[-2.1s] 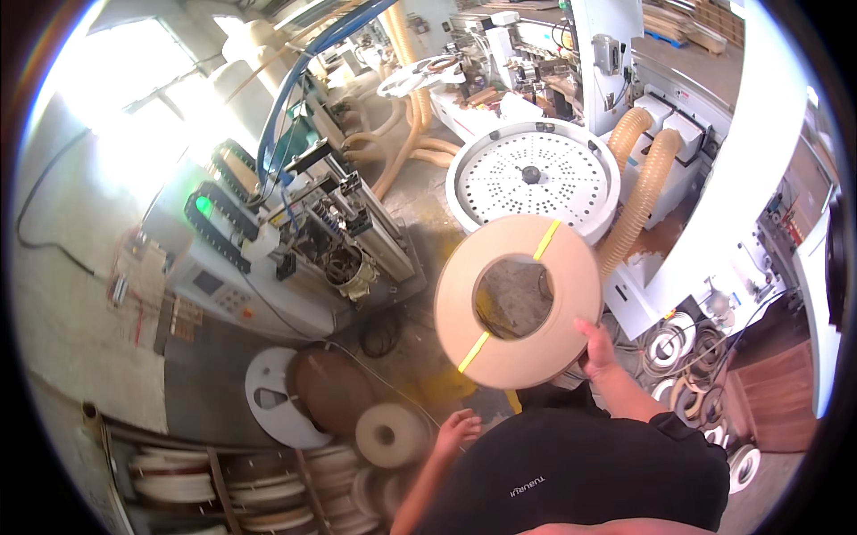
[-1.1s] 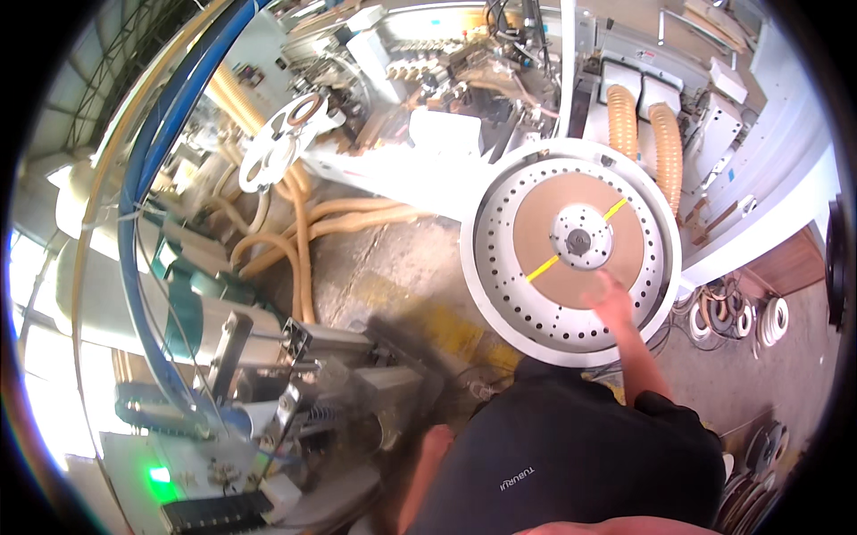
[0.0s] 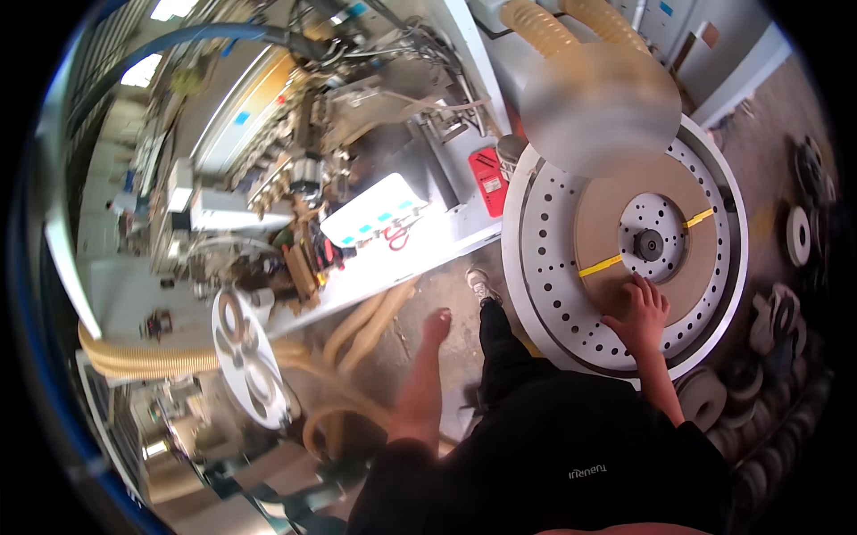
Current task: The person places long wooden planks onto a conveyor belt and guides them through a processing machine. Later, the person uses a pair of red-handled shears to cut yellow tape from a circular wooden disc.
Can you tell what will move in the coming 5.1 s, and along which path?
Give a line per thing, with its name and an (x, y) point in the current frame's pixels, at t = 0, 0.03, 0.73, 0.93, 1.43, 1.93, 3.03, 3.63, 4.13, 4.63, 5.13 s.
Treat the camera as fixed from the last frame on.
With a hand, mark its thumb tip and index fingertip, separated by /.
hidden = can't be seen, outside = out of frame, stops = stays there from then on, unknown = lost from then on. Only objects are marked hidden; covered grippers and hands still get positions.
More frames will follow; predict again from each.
red-handled scissors: (394, 235) (394, 235) (422, 253) (445, 239) (582, 226) (593, 205) (632, 313) (489, 309) (438, 331) (422, 265) (408, 225)
yellow tape strip: (699, 218) (699, 218) (699, 218) (699, 218) (699, 218) (699, 218) (699, 218) (785, 266) (610, 178) (663, 193) (450, 253)
yellow tape strip: (600, 266) (600, 266) (600, 266) (600, 266) (600, 266) (600, 266) (600, 266) (600, 266) (619, 171) (684, 211) (455, 258)
left hand: (451, 317)/(451, 316) (441, 305)/(441, 304) (427, 267)/(427, 265) (446, 253)/(451, 251) (577, 233)/(556, 219) (592, 208)/(566, 202) (645, 310)/(616, 311) (495, 320)/(480, 328) (443, 336)/(437, 337) (418, 277)/(414, 270) (428, 279)/(434, 262)
right hand: (613, 321)/(631, 290) (611, 321)/(630, 289) (591, 297)/(624, 277) (582, 279)/(620, 260) (587, 312)/(615, 286) (583, 311)/(606, 288) (638, 328)/(646, 322) (758, 278)/(751, 274) (614, 204)/(620, 196) (662, 236)/(667, 233) (440, 251)/(443, 252)

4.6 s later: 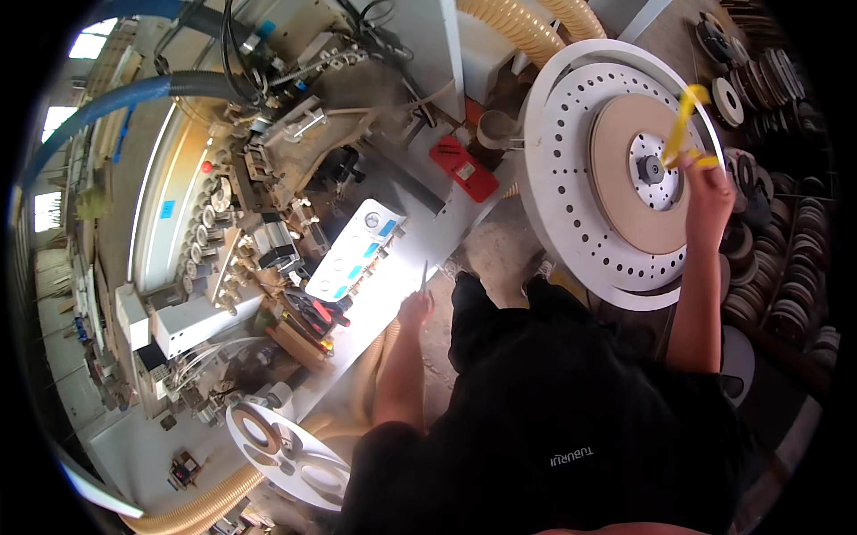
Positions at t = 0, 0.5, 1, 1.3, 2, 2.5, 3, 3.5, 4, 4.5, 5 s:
tan roll of edge banding: (645, 174) (645, 174) (645, 174) (649, 173) (646, 166) (648, 163) (646, 164) (637, 163) (631, 154) (617, 146) (592, 117)
red-handled scissors: (424, 285) (393, 254) stops
yellow tape strip: (696, 127) (487, 260) (290, 274) hidden hidden hidden hidden hidden hidden hidden hidden
yellow tape strip: (680, 127) (468, 259) (291, 275) hidden hidden hidden hidden hidden hidden hidden hidden
left hand: (427, 298)/(417, 294) (475, 297)/(471, 278) (301, 312)/(294, 308) (138, 318)/(114, 318) (474, 171)/(472, 148) (479, 157)/(474, 156) (397, 141)/(396, 136) (403, 232)/(404, 225) (179, 279)/(145, 273) (271, 232)/(247, 221) (271, 233)/(249, 220)
right hand: (681, 157)/(682, 152) (481, 264)/(480, 263) (518, 183)/(523, 162) (582, 155)/(586, 131) (563, 161)/(553, 155) (544, 157)/(542, 149) (486, 149)/(479, 144) (461, 142)/(447, 138) (420, 126)/(412, 126) (376, 112)/(370, 112) (369, 114)/(368, 104)

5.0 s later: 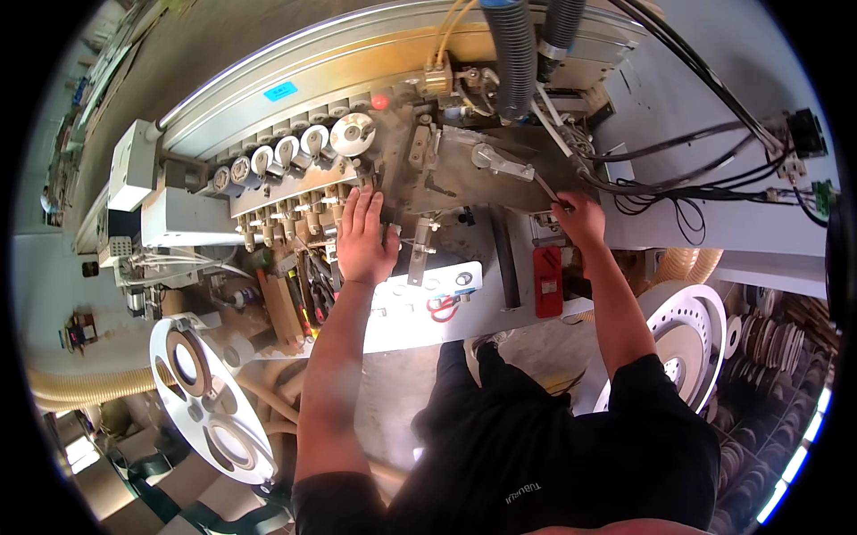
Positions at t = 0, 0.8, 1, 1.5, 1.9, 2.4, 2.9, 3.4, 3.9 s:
tan roll of edge banding: (676, 361) (681, 347) (684, 344) hidden hidden hidden hidden hidden (673, 393)
left hand: (389, 227)/(379, 194) (395, 228)/(381, 191) (398, 230)/(382, 192) (401, 226)/(389, 194) (404, 229)/(389, 194) (407, 229)/(391, 193) (407, 229)/(390, 194) (407, 232)/(392, 194) (413, 276)/(413, 256)
right hand: (551, 202)/(555, 190) (546, 185)/(550, 176) (561, 201)/(568, 194) (572, 202)/(576, 196) (561, 178)/(569, 174) (593, 196)/(603, 194) (581, 179)/(590, 177) (571, 184)/(584, 179) (536, 439)/(537, 429)

